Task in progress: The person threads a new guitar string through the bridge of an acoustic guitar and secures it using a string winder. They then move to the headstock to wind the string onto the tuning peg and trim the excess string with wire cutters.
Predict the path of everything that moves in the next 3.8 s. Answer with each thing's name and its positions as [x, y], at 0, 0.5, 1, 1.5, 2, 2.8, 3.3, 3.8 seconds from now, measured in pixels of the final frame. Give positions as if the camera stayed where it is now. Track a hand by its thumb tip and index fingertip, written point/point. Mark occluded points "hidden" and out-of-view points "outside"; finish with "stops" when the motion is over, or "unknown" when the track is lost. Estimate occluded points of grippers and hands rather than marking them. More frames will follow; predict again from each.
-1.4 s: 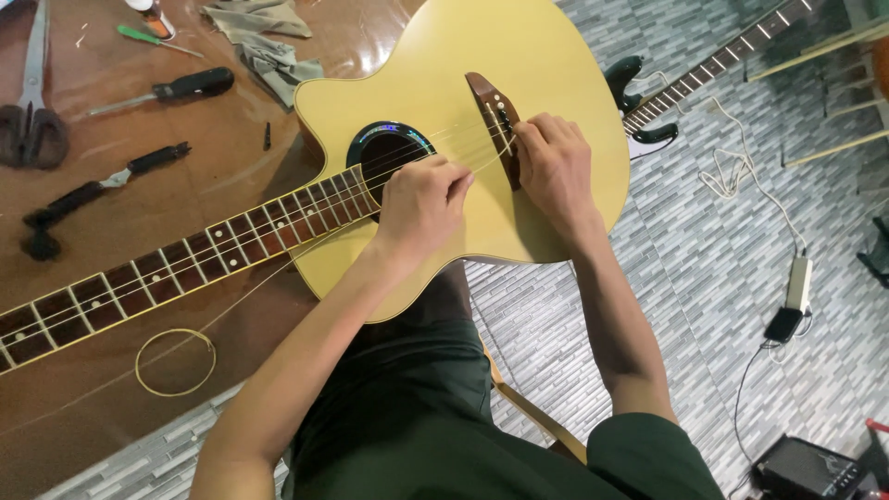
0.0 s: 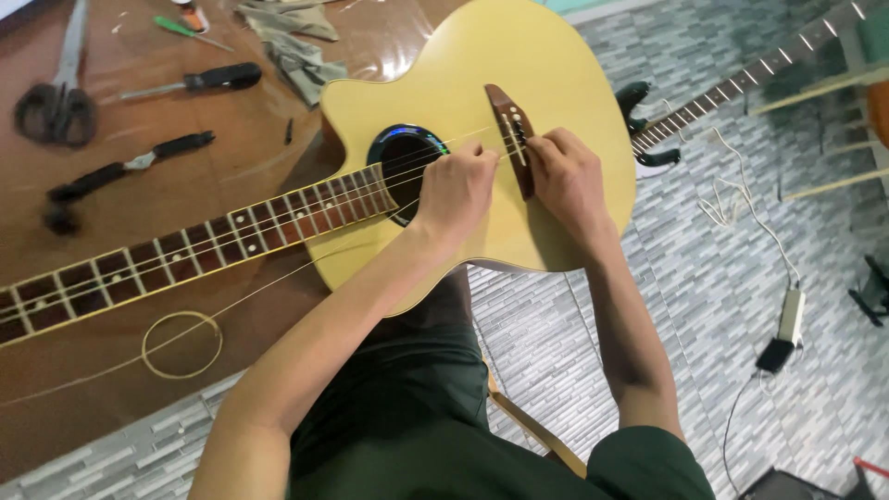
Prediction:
long loose guitar string: [267, 286] [265, 277] [199, 265] [179, 296] [275, 231] [200, 191] [382, 354] [424, 313]
coiled guitar string: [182, 344] [182, 344] [182, 344] [182, 344] [182, 344] [189, 430] [167, 315] [170, 311]
left hand: [482, 168]/[481, 174] [413, 197]/[415, 204] [46, 354]/[56, 338] outside [191, 374]/[187, 377] [123, 460]/[144, 455] [195, 343]/[197, 337] [203, 364]/[183, 361]
right hand: [533, 145]/[531, 142] [527, 157]/[523, 149] [526, 135]/[526, 138] [524, 149]/[524, 153] [547, 151]/[543, 157] [548, 165]/[543, 164] [546, 158]/[540, 153] [534, 141]/[531, 143]

